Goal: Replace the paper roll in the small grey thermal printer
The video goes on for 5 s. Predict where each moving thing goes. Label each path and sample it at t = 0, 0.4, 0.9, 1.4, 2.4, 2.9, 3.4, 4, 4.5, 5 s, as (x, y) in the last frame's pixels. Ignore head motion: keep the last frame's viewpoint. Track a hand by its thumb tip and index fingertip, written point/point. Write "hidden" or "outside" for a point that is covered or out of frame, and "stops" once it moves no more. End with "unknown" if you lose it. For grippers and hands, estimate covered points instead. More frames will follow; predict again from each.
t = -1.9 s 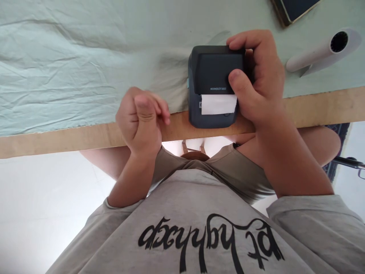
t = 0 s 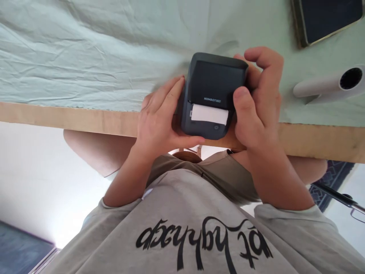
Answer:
white paper roll with narrow core: hidden hidden hidden (212, 90) hidden hidden outside stops
white paper roll with wide black core: (331, 84) (331, 84) (331, 84) (331, 84) (331, 84) (331, 84) (331, 84) (320, 112) (294, 118) (293, 119)
left hand: (205, 145)/(191, 83) (206, 146)/(191, 82) (204, 144)/(191, 84) (208, 141)/(189, 82) (205, 138)/(189, 84) (203, 136)/(192, 81) (203, 137)/(191, 80) (202, 133)/(191, 80) (202, 130)/(194, 85) (205, 137)/(192, 85)
right hand: (234, 95)/(237, 57) (235, 100)/(233, 60) (225, 104)/(244, 76) (235, 67)/(226, 69) unknown

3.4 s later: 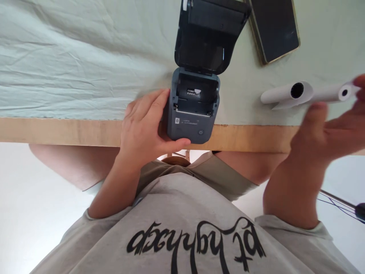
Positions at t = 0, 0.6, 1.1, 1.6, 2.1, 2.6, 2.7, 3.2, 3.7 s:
small grey thermal printer: (194, 104) (194, 105) (194, 107) (192, 107) (193, 109) (193, 107) (193, 107) (187, 108) (193, 106)
white paper roll with wide black core: (285, 94) (281, 118) (265, 124) (262, 123) (261, 124) (260, 124) (260, 125) (260, 123) (250, 89)
left hand: (190, 143)/(175, 91) (189, 140)/(175, 90) (189, 136)/(179, 95) (191, 143)/(176, 95) (194, 146)/(178, 97) (191, 147)/(179, 99) (191, 146)/(178, 99) (169, 149)/(168, 100) (174, 94)/(183, 59)
right hand: (292, 105)/(337, 77) (258, 125)/(302, 98) (250, 132)/(274, 114) (246, 131)/(267, 116) (246, 129)/(267, 117) (246, 131)/(264, 119) (245, 131)/(262, 120) (244, 128)/(259, 119) (220, 112)/(250, 75)

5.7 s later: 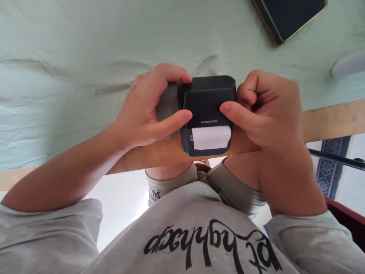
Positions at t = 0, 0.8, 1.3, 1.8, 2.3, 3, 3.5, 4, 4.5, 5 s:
small grey thermal printer: (207, 116) (204, 115) (217, 99) (222, 83) (228, 80) (228, 80) (229, 79) (230, 76) (224, 79) (226, 79)
white paper roll with wide black core: hidden hidden hidden hidden hidden hidden hidden (229, 76) (227, 75) (278, 58)
left hand: (198, 118)/(190, 83) (192, 165)/(183, 89) (205, 147)/(190, 74) (210, 131)/(201, 59) (208, 123)/(203, 64) (205, 120)/(203, 63) (212, 123)/(200, 68) (208, 112)/(199, 67) (210, 113)/(200, 65) (207, 116)/(202, 66)
right hand: (211, 103)/(252, 109) (223, 102)/(233, 112) (256, 83)/(272, 106) (242, 68)/(262, 88) (266, 45)/(281, 90) (276, 34)/(271, 84) (244, 77)/(263, 80) outside (239, 68)/(237, 63) unknown

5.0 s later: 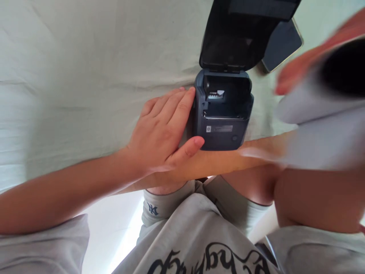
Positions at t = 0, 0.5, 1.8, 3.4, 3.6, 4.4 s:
white paper roll with narrow core: (344, 90) (344, 90) (344, 90) (334, 89) (337, 90) (251, 97)
white paper roll with wide black core: (269, 91) (337, 76) (308, 77) stops
left hand: (205, 149)/(199, 94) (204, 141)/(201, 93) (203, 145)/(197, 90) (202, 139)/(203, 89) stops

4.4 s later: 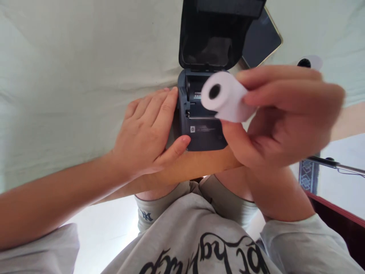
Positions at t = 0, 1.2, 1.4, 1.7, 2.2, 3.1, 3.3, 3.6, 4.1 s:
white paper roll with narrow core: (227, 97) (209, 110) (208, 110) (208, 112) hidden hidden hidden hidden hidden
left hand: (189, 141)/(186, 92) (194, 138)/(184, 92) (202, 148)/(183, 91) (204, 153)/(186, 90) (204, 155)/(182, 90) (201, 152)/(194, 101) (204, 160)/(181, 82) (198, 149)/(180, 89) (195, 149)/(180, 90)
right hand: (214, 108)/(223, 104) (213, 141)/(210, 138) (227, 148)/(215, 133) unknown

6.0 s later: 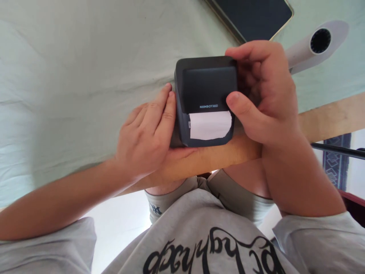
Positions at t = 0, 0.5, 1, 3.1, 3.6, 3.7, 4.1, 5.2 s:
white paper roll with wide black core: (312, 48) (312, 48) (312, 48) (312, 48) (312, 48) (312, 48) (312, 48) (266, 71)
left hand: (195, 147)/(182, 89) (197, 147)/(183, 92) (200, 147)/(179, 81) (193, 153)/(183, 89) (192, 149)/(185, 88) (192, 150)/(185, 87) (192, 147)/(186, 88) (191, 148)/(182, 87)
right hand: (226, 108)/(228, 57) (224, 110)/(229, 55) (224, 111)/(236, 57) unknown

